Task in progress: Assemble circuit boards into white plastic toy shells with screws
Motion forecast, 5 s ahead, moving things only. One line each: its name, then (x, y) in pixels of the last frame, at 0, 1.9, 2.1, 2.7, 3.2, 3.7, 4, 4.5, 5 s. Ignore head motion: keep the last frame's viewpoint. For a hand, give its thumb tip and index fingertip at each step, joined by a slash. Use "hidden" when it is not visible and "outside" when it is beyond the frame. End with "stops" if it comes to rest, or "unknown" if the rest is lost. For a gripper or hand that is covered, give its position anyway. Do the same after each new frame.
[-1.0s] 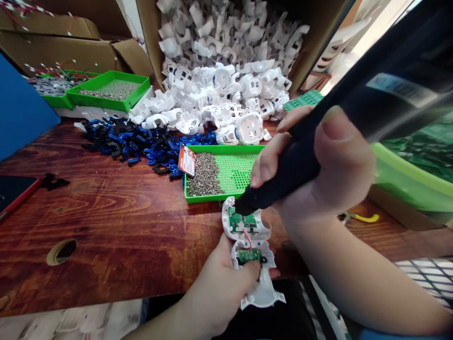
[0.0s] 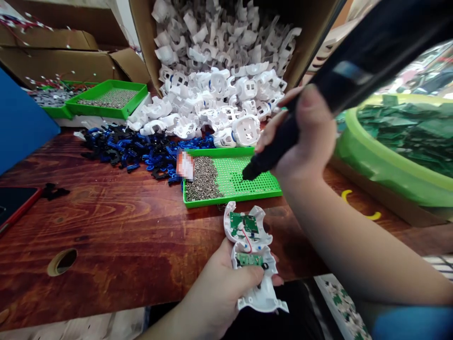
black electric screwdriver: (336, 87) hidden hidden (385, 185) (310, 85) (304, 90) (306, 92) (400, 229) hidden
left hand: (274, 270)/(260, 242) (277, 284)/(257, 234) (274, 284)/(252, 225) (270, 284)/(259, 240) (270, 277)/(252, 234) (270, 277)/(256, 234) (270, 279)/(256, 235) (273, 277)/(250, 221) (282, 275)/(254, 214)

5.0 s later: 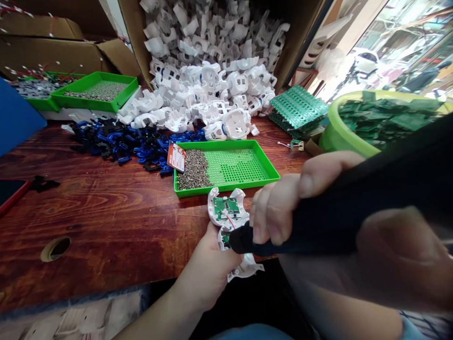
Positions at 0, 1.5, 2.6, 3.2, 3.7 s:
white toy shell with two wired circuit boards: (231, 230) outside (252, 330) (255, 339) (259, 338)
left hand: (260, 248)/(240, 199) outside outside/(263, 309) outside/(269, 316) outside/(271, 326)

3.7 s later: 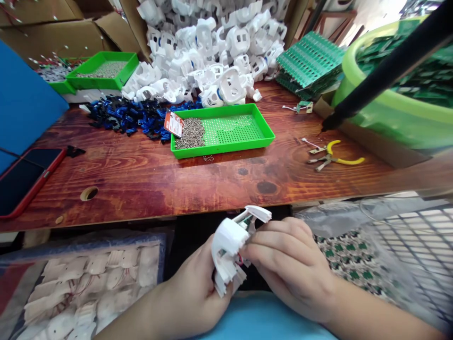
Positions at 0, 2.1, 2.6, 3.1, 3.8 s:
white toy shell with two wired circuit boards: (232, 247) hidden hidden hidden (330, 245)
right hand: (255, 252)/(242, 249) (322, 275)/(314, 275) (304, 275)/(298, 278) (341, 237)/(327, 230) (360, 285)/(299, 227)

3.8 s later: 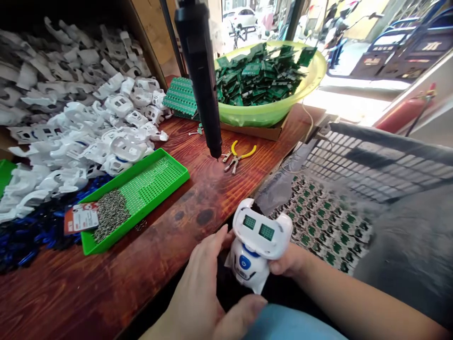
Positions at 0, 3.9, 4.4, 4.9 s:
white toy shell with two wired circuit boards: (255, 246) (233, 296) (233, 295) (238, 292)
left hand: (249, 294)/(226, 229) (204, 269)/(209, 254) (196, 260)/(207, 251) (191, 250)/(201, 253)

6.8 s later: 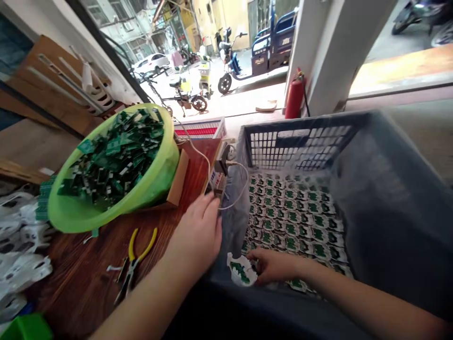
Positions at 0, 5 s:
left hand: (217, 216)/(217, 200) outside

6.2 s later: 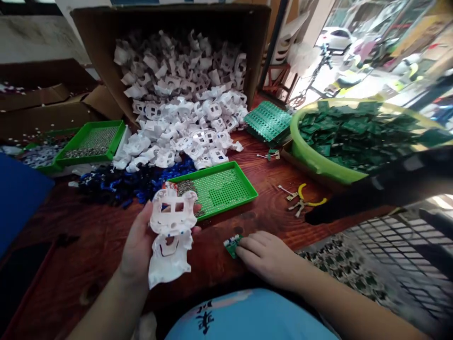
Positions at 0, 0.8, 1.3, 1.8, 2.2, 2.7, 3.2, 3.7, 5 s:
white plastic toy shell: (172, 232) (161, 271) (187, 261) (195, 273) (193, 273) (193, 272) (192, 275) (190, 277) (144, 274)
small green circuit board: (234, 246) (232, 239) (239, 239) (193, 248) (191, 246) (190, 247) (189, 251) (188, 255) (138, 255)
left hand: (149, 199)/(181, 195) (139, 241)/(170, 228) (165, 237)/(187, 225) (173, 240)/(195, 227) (194, 254)/(195, 235) (190, 251)/(191, 235) (189, 256)/(185, 237) (188, 261)/(184, 242) (135, 263)/(141, 248)
right hand: (247, 259)/(237, 256) (232, 256)/(232, 257) (246, 252)/(242, 249) (203, 260)/(200, 256) (200, 257)/(200, 256) (197, 258)/(196, 255) (199, 253)/(199, 240) (196, 257)/(204, 245) (136, 200)/(137, 197)

